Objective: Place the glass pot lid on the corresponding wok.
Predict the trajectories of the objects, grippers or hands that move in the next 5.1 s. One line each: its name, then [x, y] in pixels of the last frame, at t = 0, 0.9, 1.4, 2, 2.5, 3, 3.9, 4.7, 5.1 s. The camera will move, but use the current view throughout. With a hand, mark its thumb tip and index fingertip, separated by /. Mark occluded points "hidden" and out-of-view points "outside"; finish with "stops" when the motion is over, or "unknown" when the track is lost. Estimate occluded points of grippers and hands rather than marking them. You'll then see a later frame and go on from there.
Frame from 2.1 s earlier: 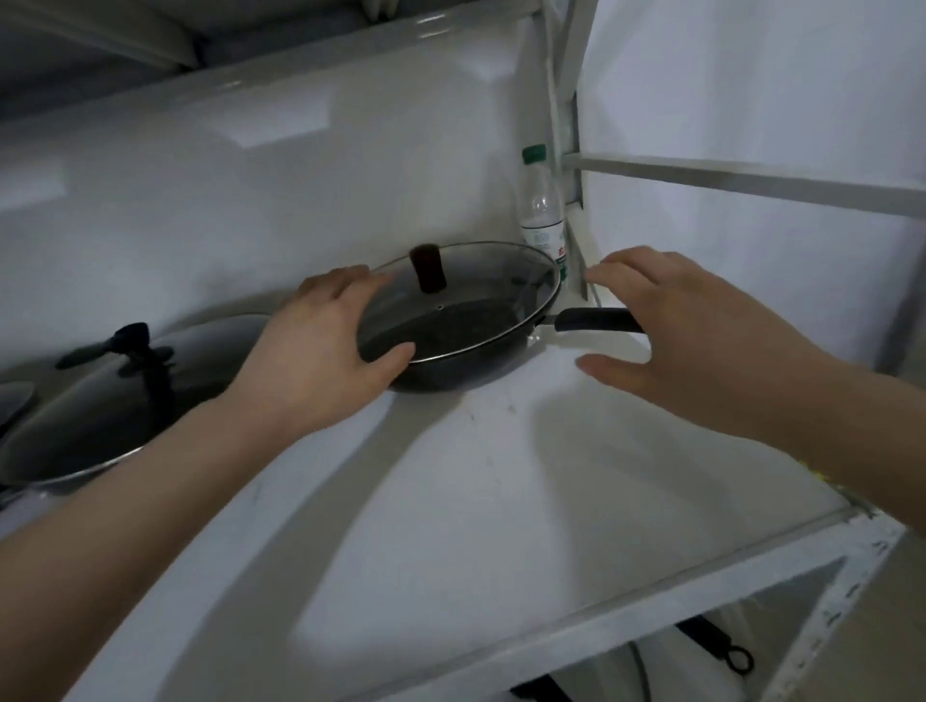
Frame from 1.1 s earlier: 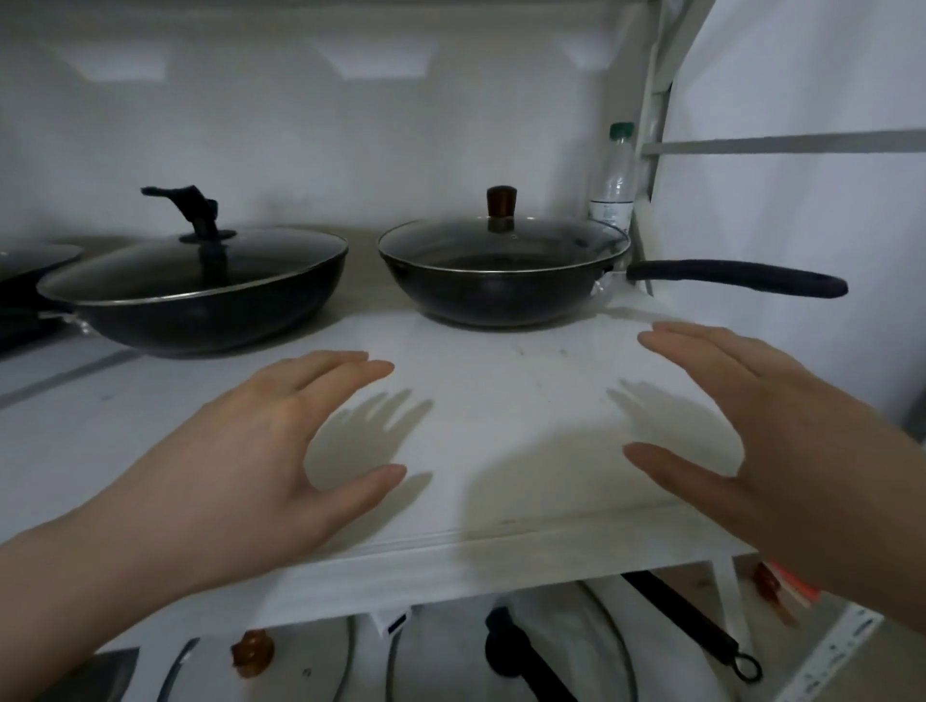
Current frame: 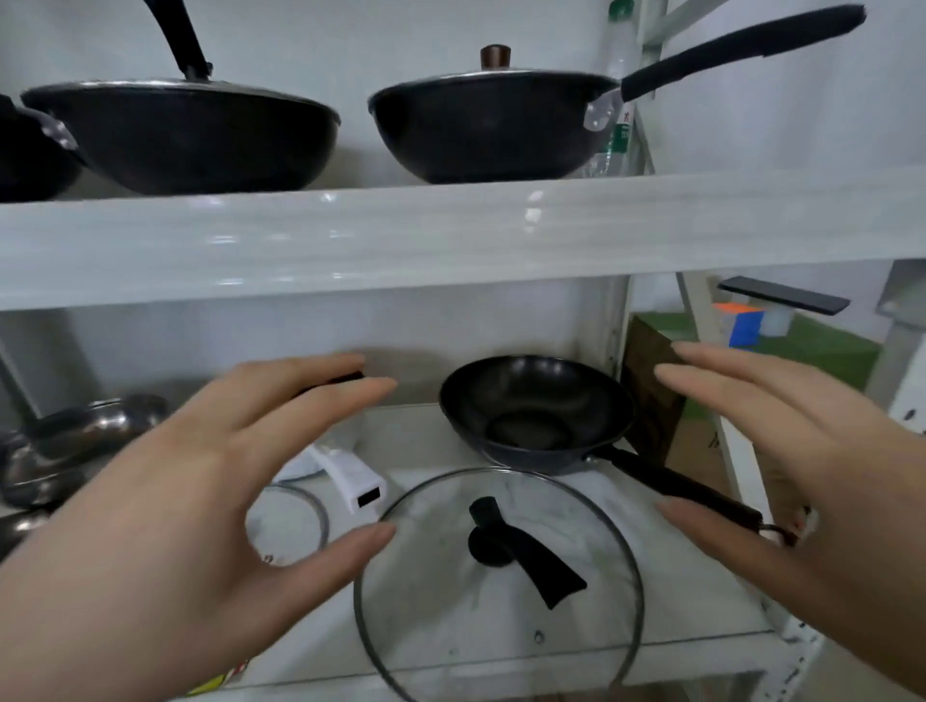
large glass lid with black handle: [498, 582] [499, 596] [497, 592] [519, 626] [546, 473] [525, 378] [547, 404] [538, 404] [536, 403]

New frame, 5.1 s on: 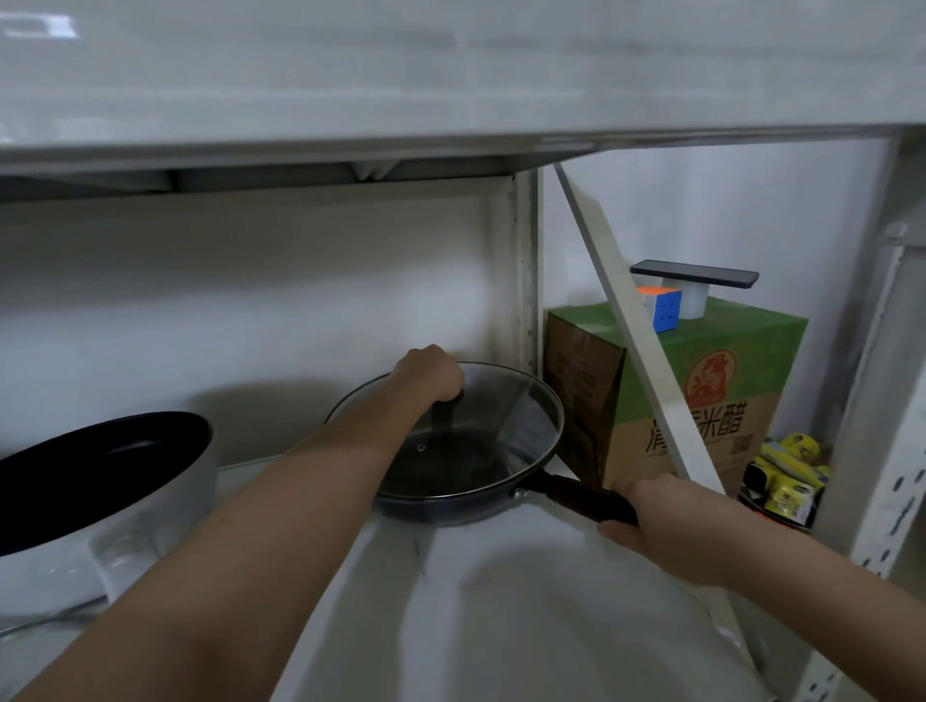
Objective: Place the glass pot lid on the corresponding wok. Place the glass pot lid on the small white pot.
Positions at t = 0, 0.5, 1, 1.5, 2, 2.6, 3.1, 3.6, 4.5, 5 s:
glass lid with amber crown knob: [36, 647] [36, 647] [36, 647] [36, 647] [36, 647] [36, 647] outside outside outside [19, 474]
left hand: [442, 380]/[433, 379] [441, 379]/[434, 377] [438, 389]/[419, 360] [66, 646]/[104, 539] outside outside outside outside outside [68, 423]/[92, 413]
right hand: [593, 515]/[609, 511] [594, 515]/[609, 511] [566, 500]/[586, 467] [409, 524]/[387, 414] outside/[45, 555] outside/[10, 513] [83, 597]/[97, 520] [93, 587]/[104, 514] [95, 587]/[101, 515] [109, 581]/[104, 509]

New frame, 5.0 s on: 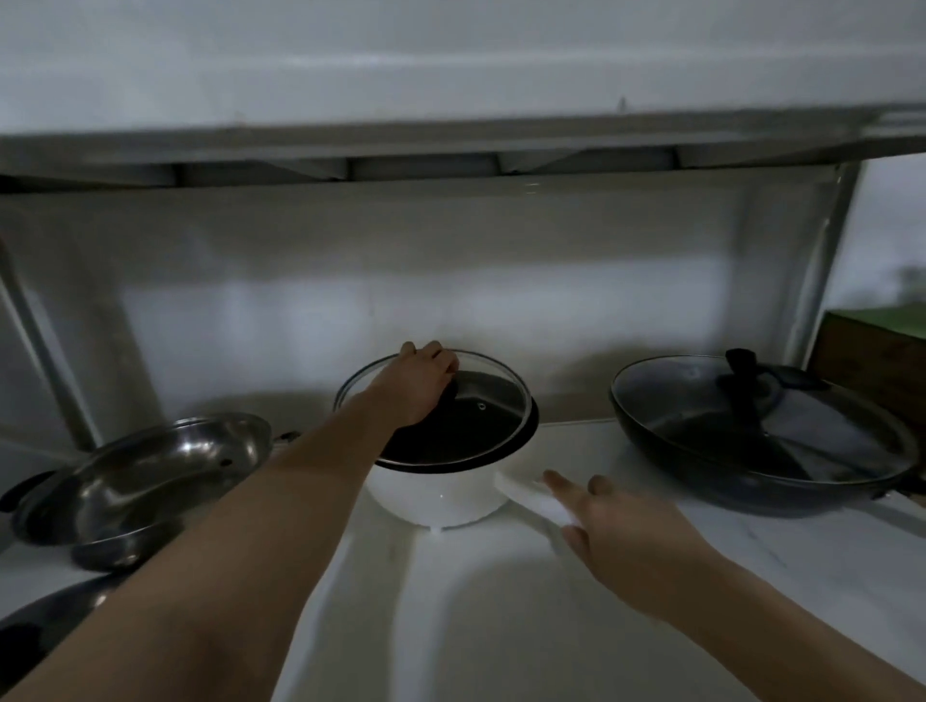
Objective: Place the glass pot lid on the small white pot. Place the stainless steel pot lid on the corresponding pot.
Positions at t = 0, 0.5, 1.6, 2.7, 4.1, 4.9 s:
glass lid with amber crown knob: [434, 407] [440, 413] [444, 414] [451, 417] stops
stainless steel lid with black knob: [43, 625] [43, 625] [43, 625] [43, 625] outside outside
left hand: [446, 370]/[448, 365] [452, 376]/[455, 374] [443, 390]/[444, 345] outside [37, 657]/[73, 583] [35, 668]/[43, 629]
right hand: [565, 508]/[538, 445] [560, 506]/[536, 447] [554, 508]/[535, 444] [98, 655]/[86, 521] [219, 451]/[276, 434] [288, 456]/[285, 446]

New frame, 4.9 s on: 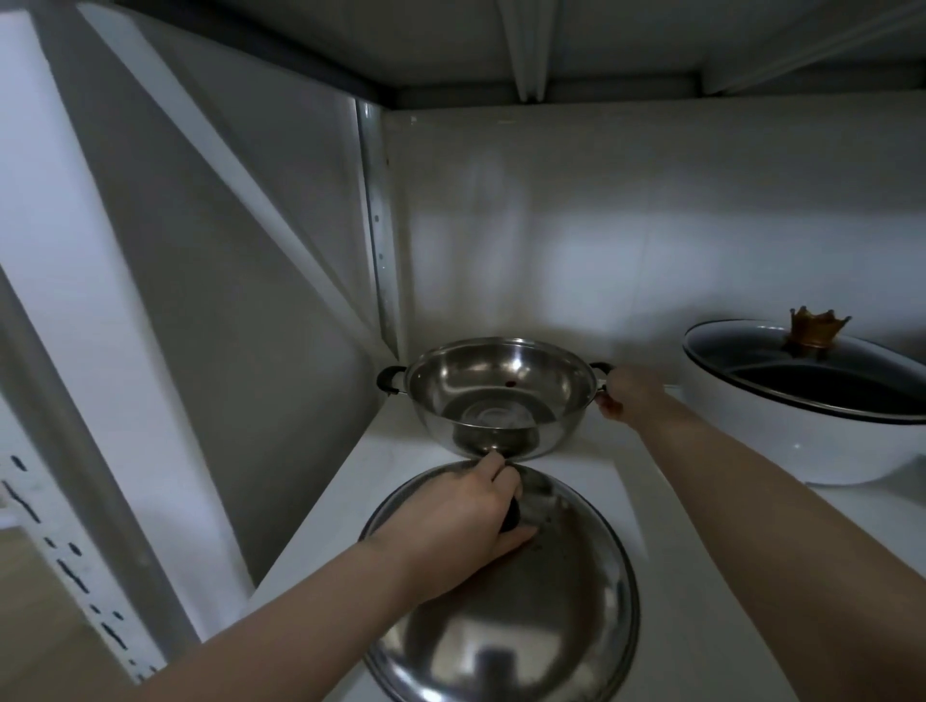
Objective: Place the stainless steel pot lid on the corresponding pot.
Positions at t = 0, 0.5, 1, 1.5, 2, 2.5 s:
stainless steel lid with black knob: [499, 586] [529, 472] [504, 331] [506, 365] [506, 377] [503, 377]
left hand: [539, 521]/[513, 490] [552, 463]/[513, 434] [520, 293]/[511, 274] [521, 323]/[516, 309] [521, 335]/[512, 328] [521, 334]/[513, 327]

